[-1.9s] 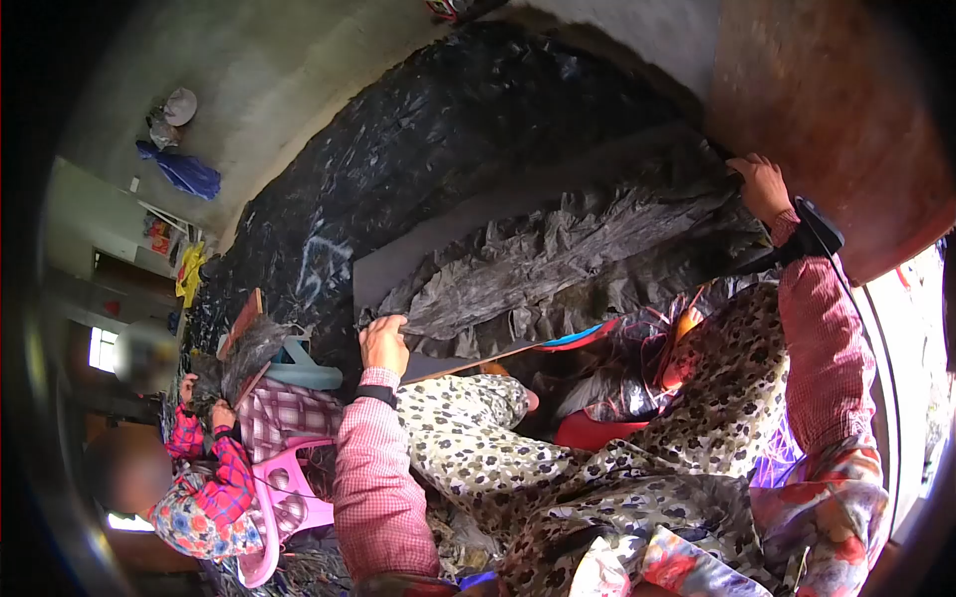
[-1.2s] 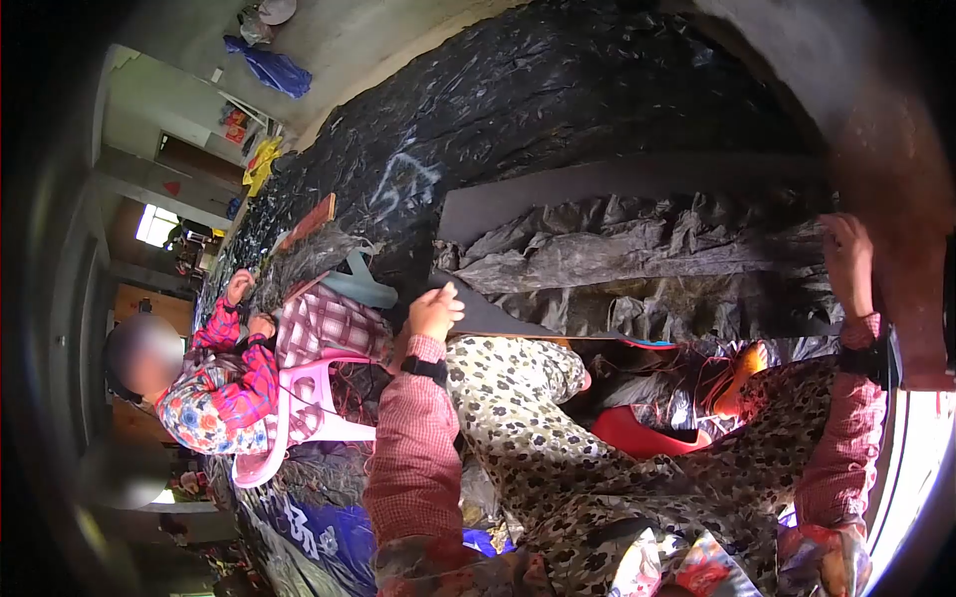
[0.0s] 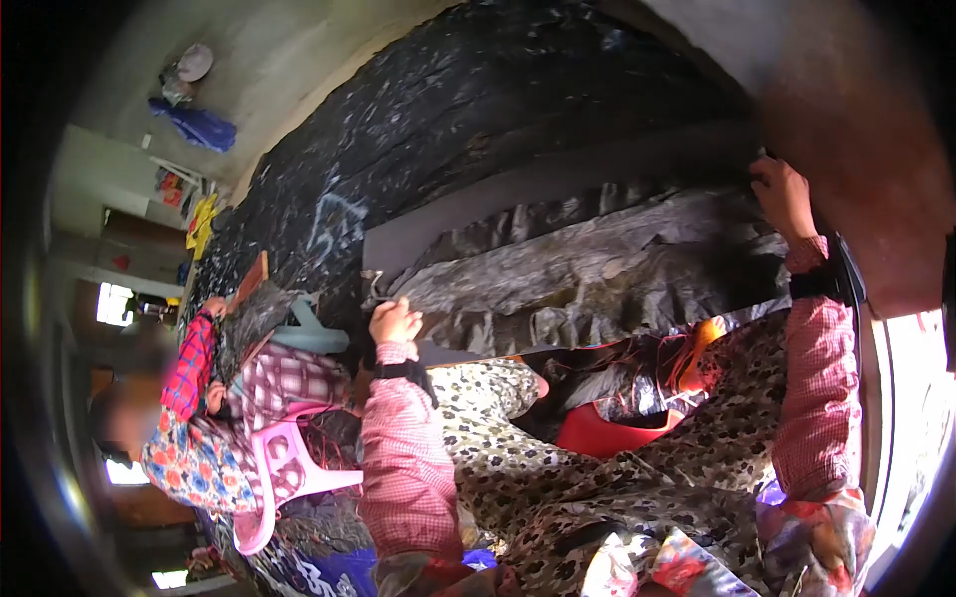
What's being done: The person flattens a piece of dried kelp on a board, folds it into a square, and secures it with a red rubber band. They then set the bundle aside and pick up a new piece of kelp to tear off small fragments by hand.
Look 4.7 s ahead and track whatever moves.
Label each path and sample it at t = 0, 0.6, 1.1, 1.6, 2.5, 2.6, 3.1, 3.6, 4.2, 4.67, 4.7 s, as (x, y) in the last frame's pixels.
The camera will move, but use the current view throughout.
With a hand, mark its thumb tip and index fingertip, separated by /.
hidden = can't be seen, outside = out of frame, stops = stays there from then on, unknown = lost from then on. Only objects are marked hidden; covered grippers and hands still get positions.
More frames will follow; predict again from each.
dark dried kelp sheet: (590, 261) (610, 261) (593, 263) (595, 258) (588, 256) stops
left hand: (404, 297)/(397, 300) (531, 289)/(532, 280) (514, 246)/(512, 238) (491, 252)/(490, 237) (461, 236)/(448, 211) (450, 240)/(438, 221) (501, 297)/(498, 292) (498, 305)/(491, 283) (503, 319)/(477, 283) (488, 307)/(487, 293) (487, 306)/(488, 294)
right hand: (758, 188)/(755, 170) (660, 239)/(662, 232) (663, 269)/(675, 260) (660, 264)/(671, 255) (650, 285)/(656, 268) (650, 284)/(655, 266) (639, 271)/(642, 262) (646, 281)/(659, 270) (679, 271)/(681, 253) (709, 251)/(706, 243) (710, 250)/(707, 241)

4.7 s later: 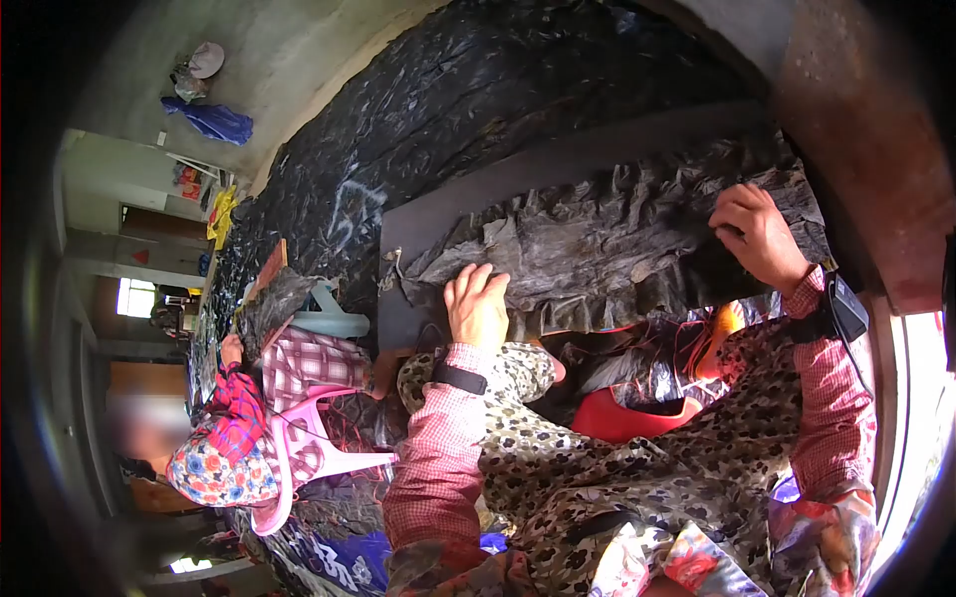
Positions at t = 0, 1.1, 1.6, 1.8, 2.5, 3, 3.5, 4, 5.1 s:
dark dried kelp sheet: (597, 243) (655, 238) (648, 240) (644, 241) (649, 241) (643, 238) (645, 238) (644, 242) (728, 222)
left hand: (501, 290)/(502, 278) (513, 303)/(504, 282) stops
right hand: (725, 235)/(721, 225) (780, 194)/(783, 188) (744, 229)/(747, 217) (745, 218)/(750, 215) (757, 165)/(758, 157) (760, 236)/(757, 225) (752, 248)/(751, 236) (696, 214)/(694, 189) (821, 239)/(815, 212)

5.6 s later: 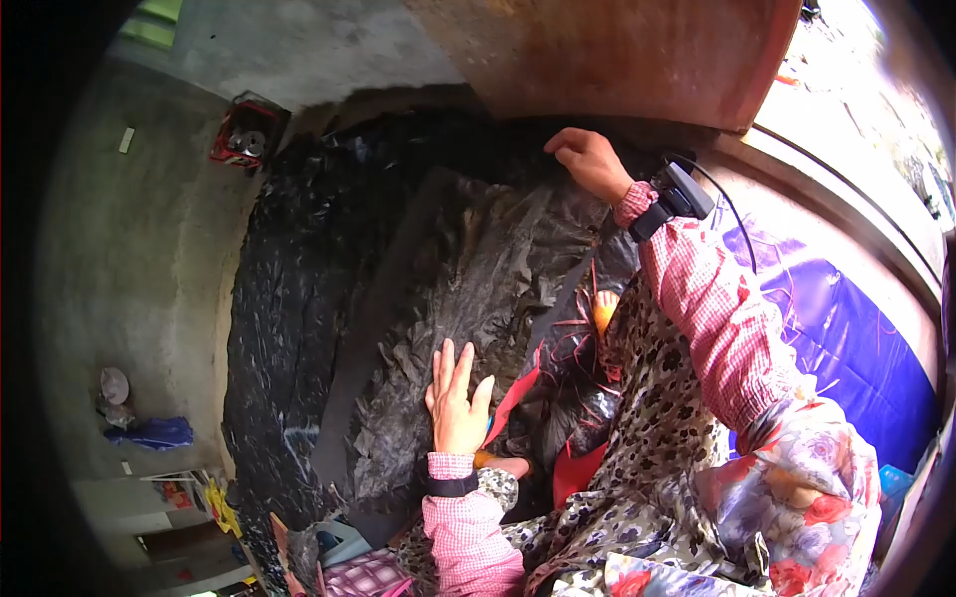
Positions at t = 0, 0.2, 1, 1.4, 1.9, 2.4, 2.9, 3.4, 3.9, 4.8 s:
dark dried kelp sheet: (478, 306) (474, 308) (473, 309) (469, 312) (459, 312) (457, 309) (474, 310) (469, 312) (470, 304) (481, 308)
right hand: (561, 158)/(551, 151) (570, 189)/(558, 183) (521, 158)/(521, 143) (560, 168)/(571, 136) (529, 270)/(515, 265) (515, 217)/(520, 207) (554, 190)/(547, 181) (584, 269)/(606, 285) (555, 187)/(548, 194) (610, 139)/(604, 136)

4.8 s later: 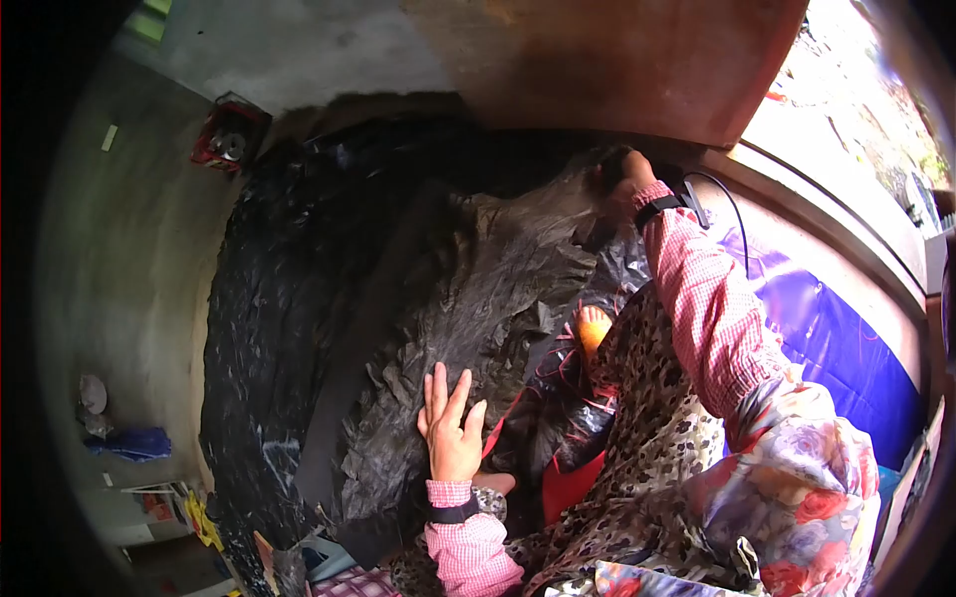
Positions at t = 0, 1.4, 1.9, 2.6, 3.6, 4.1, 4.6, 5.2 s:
dark dried kelp sheet: (471, 325) (456, 337) (468, 322) (415, 321) (409, 414) (408, 424) (407, 427) (436, 395)
right hand: (600, 154)/(594, 150) (558, 259)/(554, 249) (582, 181)/(579, 156) (432, 421)/(420, 407) (493, 320)/(465, 289) (496, 317)/(467, 289) (497, 315)/(469, 288) (496, 284)/(480, 258)

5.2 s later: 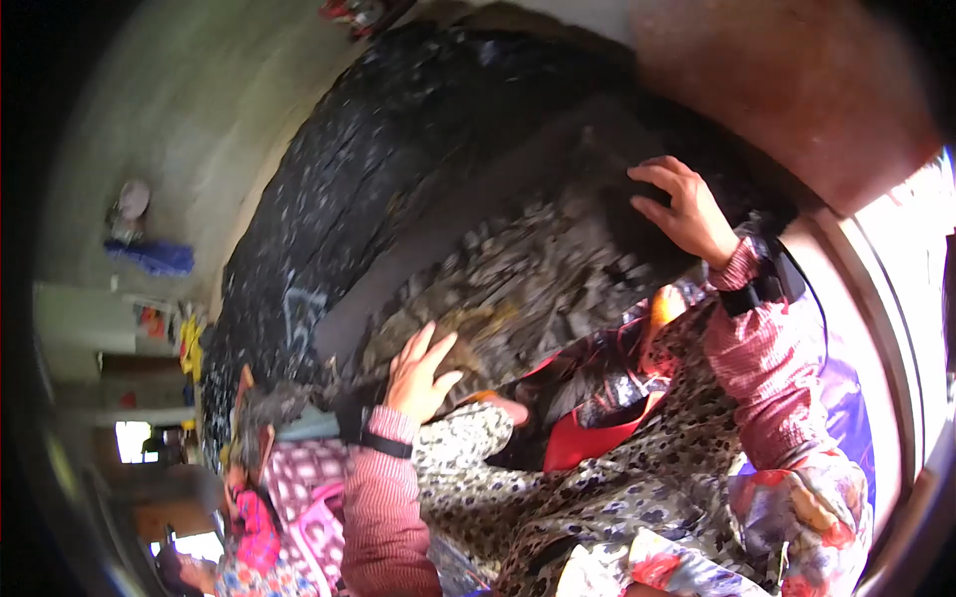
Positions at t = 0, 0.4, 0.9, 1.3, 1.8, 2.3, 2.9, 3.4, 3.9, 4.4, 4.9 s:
dark dried kelp sheet: (515, 291) (533, 277) (534, 276) (479, 311) (489, 299) (503, 284) (501, 290) (496, 291) (534, 276) (527, 272) (533, 267)
left hand: (452, 377)/(447, 336) (412, 360)/(408, 325) (446, 367)/(433, 326) (291, 453)/(285, 441) (406, 360)/(398, 336) (438, 353)/(425, 321) (358, 371)/(348, 385) (341, 335)/(323, 342) (452, 333)/(437, 310) (487, 325)/(459, 294) (508, 308)/(480, 270)
right hand: (644, 203)/(640, 173) (673, 190)/(671, 176) (673, 187)/(673, 174) (603, 224)/(596, 203) (529, 291)/(519, 275) (507, 341)/(485, 310) (504, 342)/(485, 310) (535, 294)/(520, 264) (579, 272)/(569, 241) (566, 255)/(559, 229) (637, 203)/(655, 186)

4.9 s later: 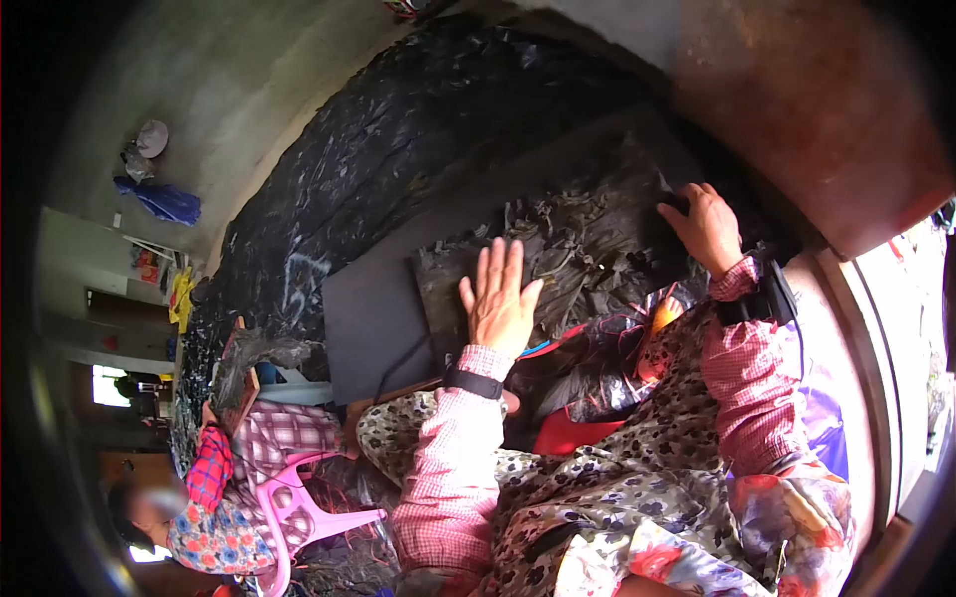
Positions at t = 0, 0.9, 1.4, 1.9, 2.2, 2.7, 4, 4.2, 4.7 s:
dark dried kelp sheet: (560, 254) (495, 274) (488, 243) (538, 268) (542, 268) (531, 268) (517, 281) (476, 284) (455, 305)
left hand: (536, 286)/(513, 246) (413, 279)/(441, 286) (452, 234)/(493, 210) (447, 330)/(435, 307) (436, 306)/(419, 295) (444, 326)/(442, 298) (435, 321)/(434, 302) (390, 291)/(426, 280) (397, 304)/(399, 287)
right hand: (667, 209)/(684, 197) (423, 344)/(420, 321) (496, 289)/(529, 205) (695, 205)/(703, 183) (680, 209)/(689, 187) (675, 211)/(684, 191) (633, 202)/(644, 191) (488, 237)/(492, 222) (457, 320)/(448, 298)

